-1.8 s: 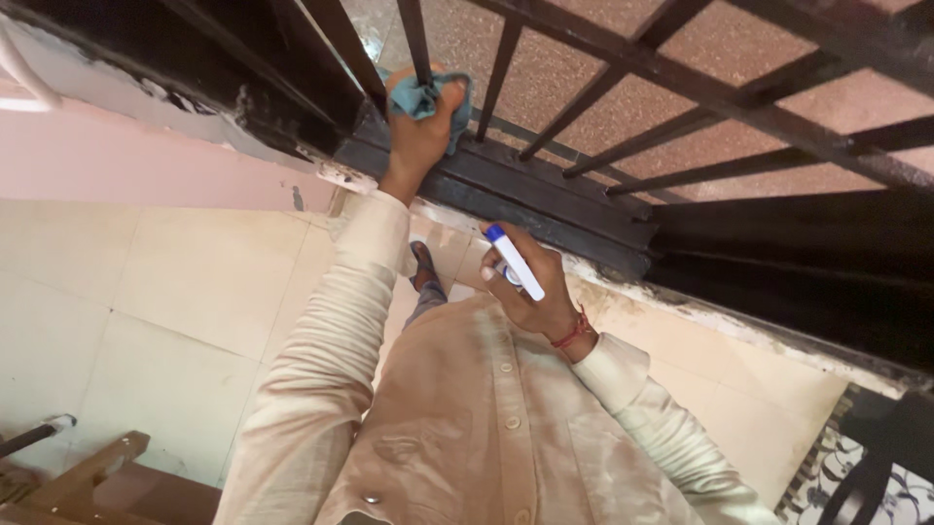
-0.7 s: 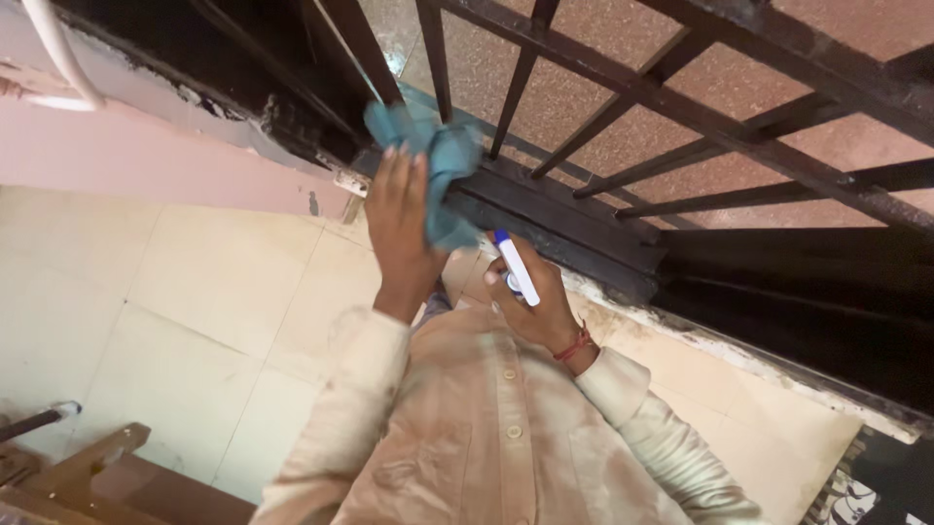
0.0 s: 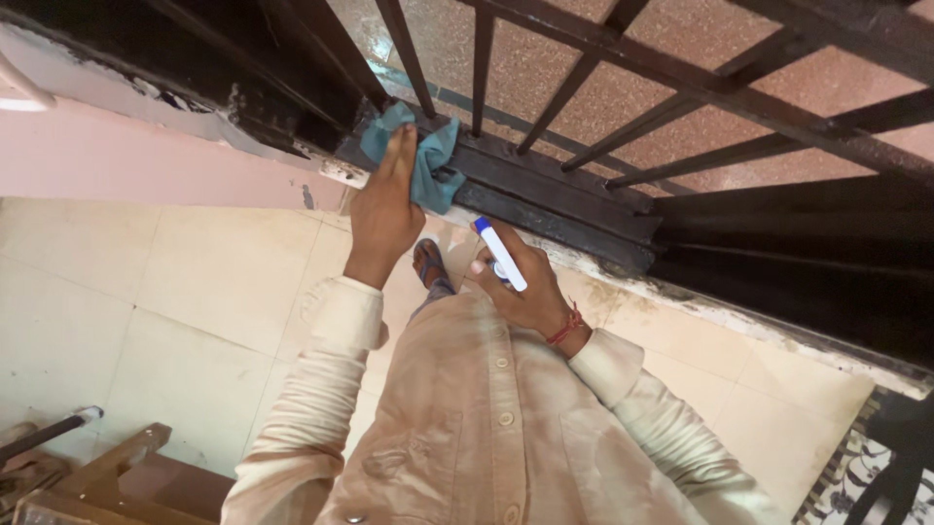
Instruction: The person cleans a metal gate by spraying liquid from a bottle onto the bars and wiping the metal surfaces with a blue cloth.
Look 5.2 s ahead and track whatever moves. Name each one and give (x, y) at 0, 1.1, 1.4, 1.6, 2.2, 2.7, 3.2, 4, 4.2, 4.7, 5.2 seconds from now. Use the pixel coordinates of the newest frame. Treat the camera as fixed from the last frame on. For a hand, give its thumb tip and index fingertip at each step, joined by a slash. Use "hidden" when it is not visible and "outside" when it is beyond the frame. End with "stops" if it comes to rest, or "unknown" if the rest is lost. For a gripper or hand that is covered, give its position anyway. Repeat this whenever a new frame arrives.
blue cloth: (420, 156) (437, 153) (419, 158) (420, 149) (406, 169) (410, 172) (399, 163) (414, 180) (475, 204) (431, 175) (418, 187)
left hand: (405, 199)/(408, 120) (424, 183)/(410, 98) (408, 194)/(388, 102) (417, 182)/(398, 87) (414, 194)/(355, 119) (403, 211)/(383, 128) (390, 185)/(379, 113) (406, 226)/(403, 145) (452, 248)/(477, 174) (419, 217)/(421, 133) (412, 207)/(403, 179)

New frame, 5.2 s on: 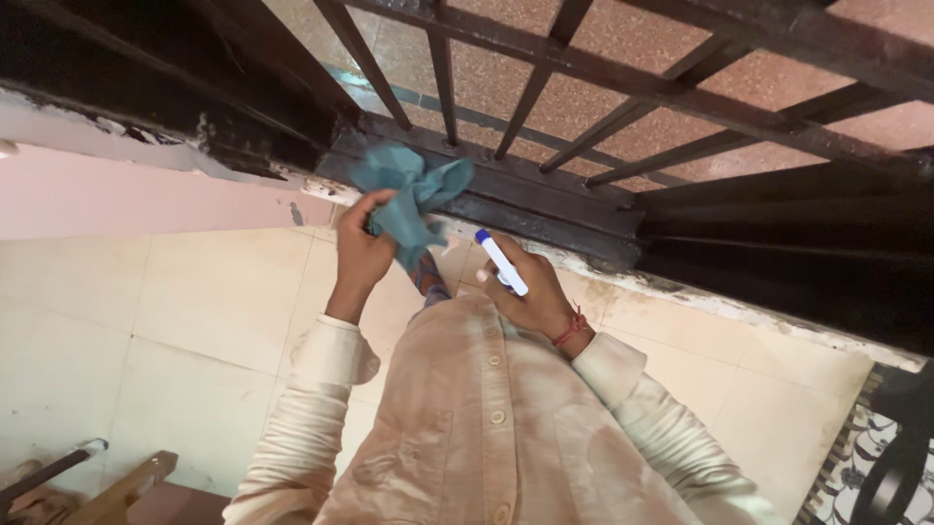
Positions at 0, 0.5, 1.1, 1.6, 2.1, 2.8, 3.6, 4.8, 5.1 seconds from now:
blue cloth: (410, 197) (375, 144) (421, 164) (413, 137) (364, 163) (362, 245) (409, 161) (474, 195) (409, 170)
spray bottle with white and blue nozzle: (502, 265) (504, 263) (500, 264) (491, 259) (499, 253) (508, 251) (636, 314) (569, 318) (568, 320)
left hand: (406, 217)/(394, 190) (361, 160)/(325, 147) (426, 199)/(424, 171) (419, 175)/(409, 168) (356, 195)/(356, 168) (364, 259)/(359, 241) (408, 190)/(409, 160) (465, 226)/(461, 181) (398, 203)/(399, 151)
right hand: (481, 279)/(481, 235) (482, 277)/(482, 238) (477, 276)/(477, 235) (469, 275)/(468, 237) (477, 256)/(485, 226) (483, 249)/(491, 227) (618, 295)/(625, 287) (547, 303)/(553, 278) (546, 303)/(549, 280)

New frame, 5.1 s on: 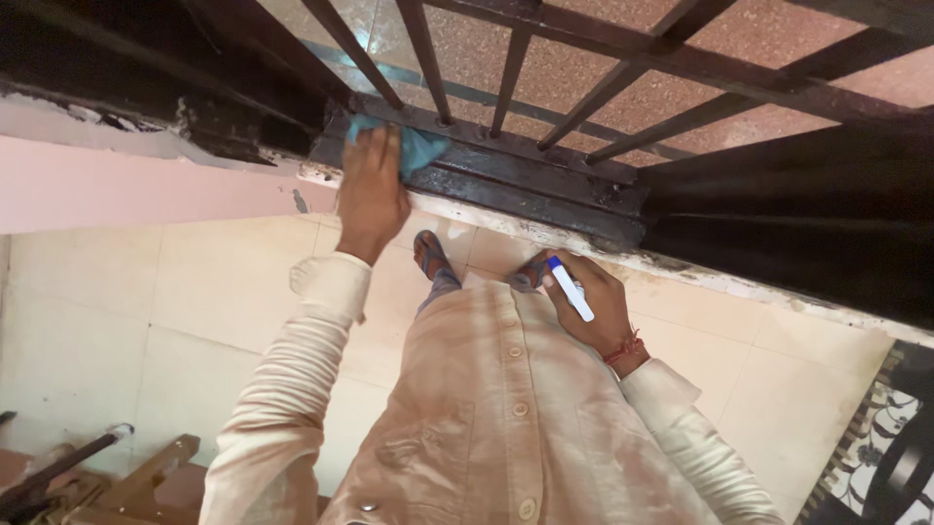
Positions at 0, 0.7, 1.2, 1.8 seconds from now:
blue cloth: (404, 147) (501, 166) (601, 207) (469, 164)
spray bottle with white and blue nozzle: (571, 292) (598, 297) (610, 300) (611, 298)
left hand: (394, 181)/(392, 128) (477, 192)/(504, 150) (566, 211)/(601, 177) (438, 183)/(457, 140)
right hand: (548, 276)/(550, 252) (574, 273)/(581, 252) (585, 276)/(590, 255) (589, 274)/(596, 251)

